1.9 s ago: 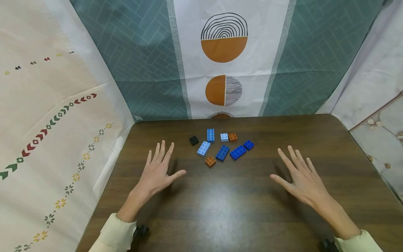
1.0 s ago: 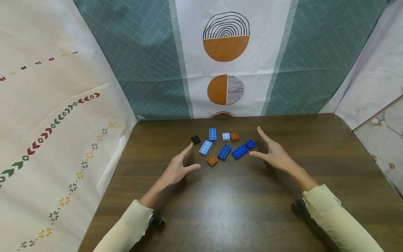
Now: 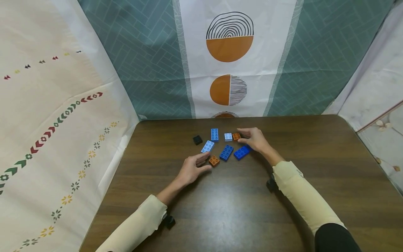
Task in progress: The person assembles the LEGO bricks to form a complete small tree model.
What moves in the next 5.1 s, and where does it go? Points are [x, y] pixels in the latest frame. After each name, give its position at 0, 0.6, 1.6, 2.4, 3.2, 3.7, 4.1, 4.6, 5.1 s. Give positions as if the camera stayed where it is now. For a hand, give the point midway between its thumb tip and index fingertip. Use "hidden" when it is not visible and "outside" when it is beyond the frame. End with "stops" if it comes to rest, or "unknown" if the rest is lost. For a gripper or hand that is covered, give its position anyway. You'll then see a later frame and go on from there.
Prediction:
orange square LEGO brick: [214, 161] [214, 161] [216, 160] [222, 160] [227, 164] [229, 166] stops
orange square LEGO brick: [237, 137] [236, 137] [242, 145] [234, 164] [232, 170] stops
left hand: [209, 160] [213, 159] [214, 159] [220, 160] [225, 165] [226, 166] stops
right hand: [236, 135] [235, 135] [242, 145] [233, 164] [229, 168] stops

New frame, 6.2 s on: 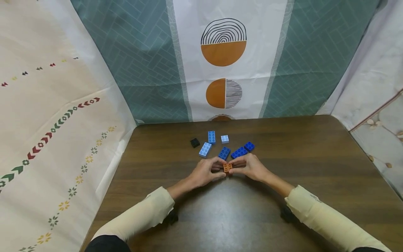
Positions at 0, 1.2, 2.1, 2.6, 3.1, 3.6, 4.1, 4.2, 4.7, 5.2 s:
black square LEGO brick: [195, 143] [195, 143] [195, 142] [206, 145] [222, 159] [227, 165] stops
left hand: [224, 169] [193, 140] [193, 141] [204, 146] [219, 159] [225, 164] stops

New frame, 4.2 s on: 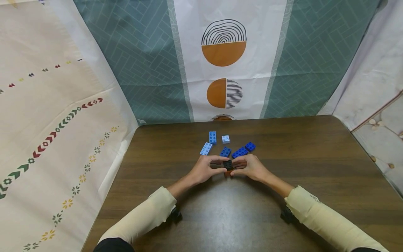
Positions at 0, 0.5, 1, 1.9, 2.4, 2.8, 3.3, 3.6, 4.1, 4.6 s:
left hand: [226, 165] [226, 165] [226, 166] [225, 166] [226, 167] [225, 167] [225, 167] [225, 167] [225, 165] [222, 158]

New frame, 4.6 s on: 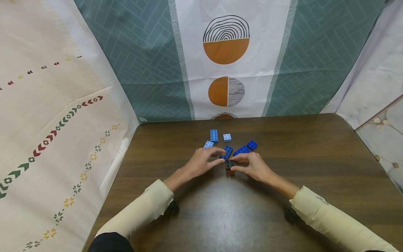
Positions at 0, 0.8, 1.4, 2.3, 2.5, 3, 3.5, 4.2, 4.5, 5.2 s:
pale blue long LEGO brick: [208, 145] [208, 145] [208, 148] [209, 148] [213, 150] [219, 160] [221, 163] stops
left hand: [223, 157] [212, 145] [209, 146] [208, 147] [212, 149] [219, 158] [221, 163] [224, 164] [227, 163] [228, 163]

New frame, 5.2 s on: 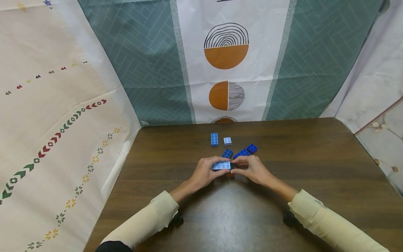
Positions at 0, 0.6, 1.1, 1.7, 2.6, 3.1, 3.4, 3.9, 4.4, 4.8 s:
dark blue long LEGO brick: [242, 153] [242, 153] [242, 153] [242, 153] [242, 158] [243, 159] [243, 160] [239, 165] stops
right hand: [229, 168] [229, 168] [235, 155] [236, 155] [237, 157] [237, 158] [236, 160] [232, 164] [229, 166] [229, 166]

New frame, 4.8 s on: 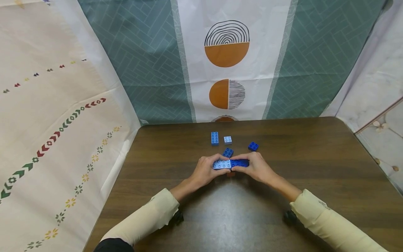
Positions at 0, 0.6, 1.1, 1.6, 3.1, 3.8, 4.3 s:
medium blue long LEGO brick: [215, 138] [215, 138] [215, 138] [215, 138] [214, 143] [224, 158] [226, 161]
left hand: [227, 165] [227, 164] [220, 143] [212, 136] [212, 143] [222, 159] [223, 162]

